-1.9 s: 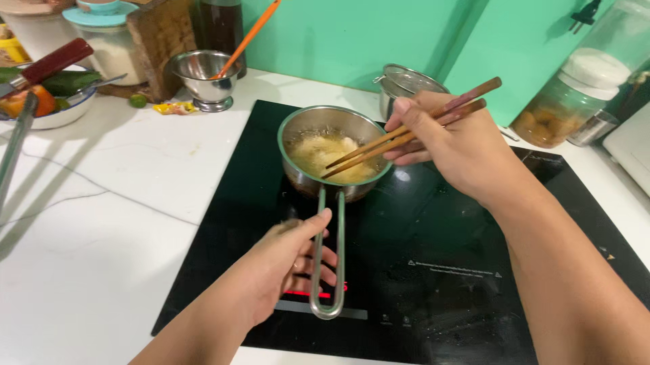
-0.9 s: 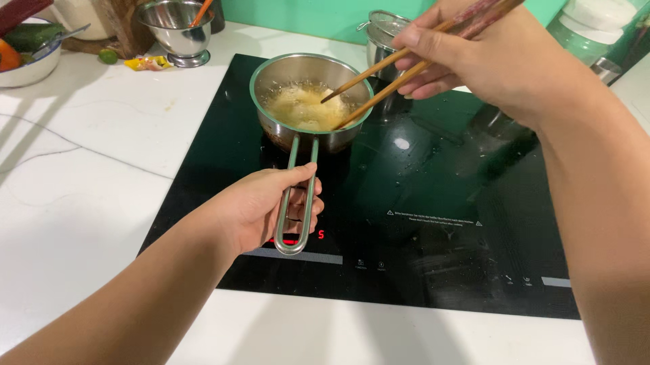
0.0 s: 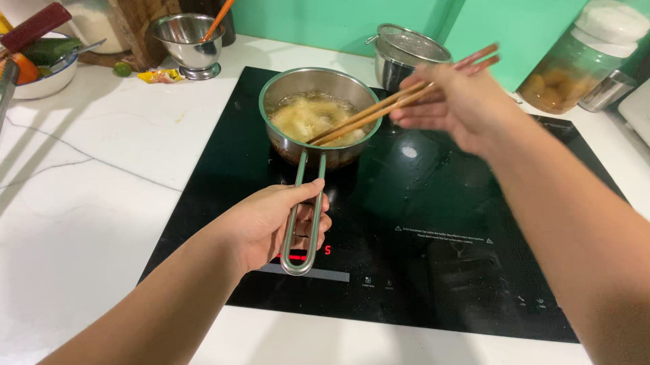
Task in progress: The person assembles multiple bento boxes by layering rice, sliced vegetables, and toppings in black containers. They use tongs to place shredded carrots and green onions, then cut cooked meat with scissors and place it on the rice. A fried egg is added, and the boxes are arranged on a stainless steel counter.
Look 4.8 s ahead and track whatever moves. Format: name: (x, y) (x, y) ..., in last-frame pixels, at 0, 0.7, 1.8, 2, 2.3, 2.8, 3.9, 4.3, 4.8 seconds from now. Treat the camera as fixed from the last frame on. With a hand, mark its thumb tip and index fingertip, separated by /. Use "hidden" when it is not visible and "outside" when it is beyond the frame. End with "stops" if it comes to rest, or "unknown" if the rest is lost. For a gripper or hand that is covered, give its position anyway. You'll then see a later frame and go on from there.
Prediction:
pair of wooden chopsticks: (404, 98) (419, 61) (384, 72) (388, 66) (409, 42) (352, 108) (411, 74) (369, 66) (342, 79)
right hand: (425, 60)/(411, 79) (438, 28)/(426, 50) (368, 56)/(368, 65) (376, 50)/(380, 60) (393, 23)/(392, 33) (343, 90)/(348, 94) (419, 42)/(406, 63) (352, 34)/(360, 52) (336, 50)/(343, 63)

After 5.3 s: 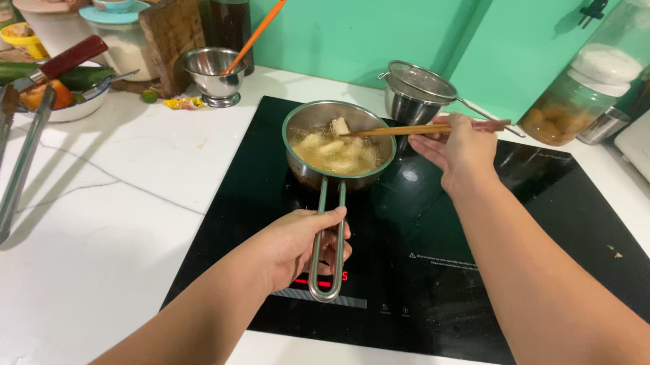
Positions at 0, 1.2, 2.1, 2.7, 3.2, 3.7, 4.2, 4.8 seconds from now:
pair of wooden chopsticks: (424, 129) (399, 101) (375, 122) (373, 118) (397, 142) (406, 132) (399, 101) (365, 101)
right hand: (447, 112)/(438, 119) (396, 82)/(392, 95) (383, 100)/(372, 109) (375, 100)/(370, 107) (418, 123)/(402, 135) (438, 125)/(423, 129) (405, 79)/(396, 88) (372, 68)/(370, 85)

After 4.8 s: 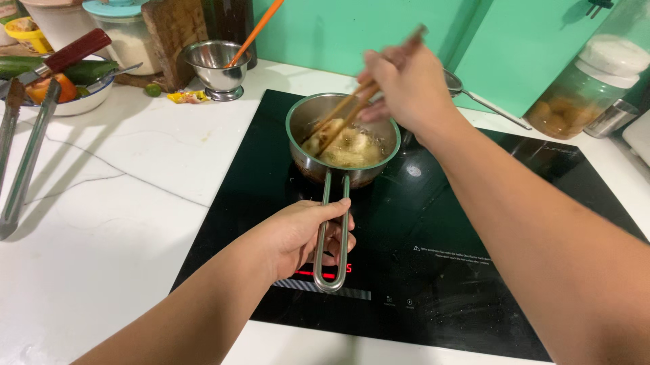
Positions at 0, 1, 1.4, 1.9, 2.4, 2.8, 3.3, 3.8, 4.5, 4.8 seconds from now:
pair of wooden chopsticks: (366, 93) (376, 80) (333, 106) (389, 118) (372, 73) (414, 79) (430, 98) (381, 118) (410, 114) (426, 98)
left hand: (345, 200)/(348, 227) (345, 200)/(348, 226) (346, 201)/(348, 227) (346, 202)/(347, 227) (348, 202)/(349, 228) (347, 202)/(349, 227) (334, 199)/(335, 223) stops
right hand: (372, 59)/(370, 76) (374, 43)/(372, 60) (330, 75)/(329, 94) (407, 98)/(395, 108) (377, 47)/(373, 67) (419, 43)/(414, 59) (420, 68)/(417, 87) (387, 88)/(379, 104) (419, 82)/(408, 101) (440, 63)/(429, 77)

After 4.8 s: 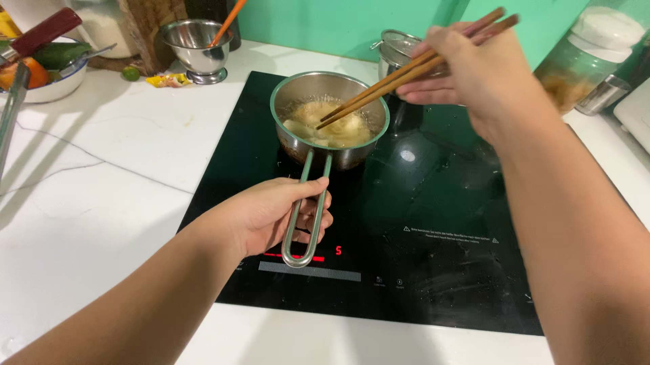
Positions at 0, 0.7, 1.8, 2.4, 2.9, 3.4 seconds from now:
pair of wooden chopsticks: (414, 71) (436, 52) (387, 76) (404, 67) (372, 66) (397, 67)
right hand: (428, 32)/(417, 49) (437, 15)/(434, 32) (378, 45)/(384, 60) (405, 34)/(404, 47) (375, 37)/(370, 51) (399, 30)/(393, 48)

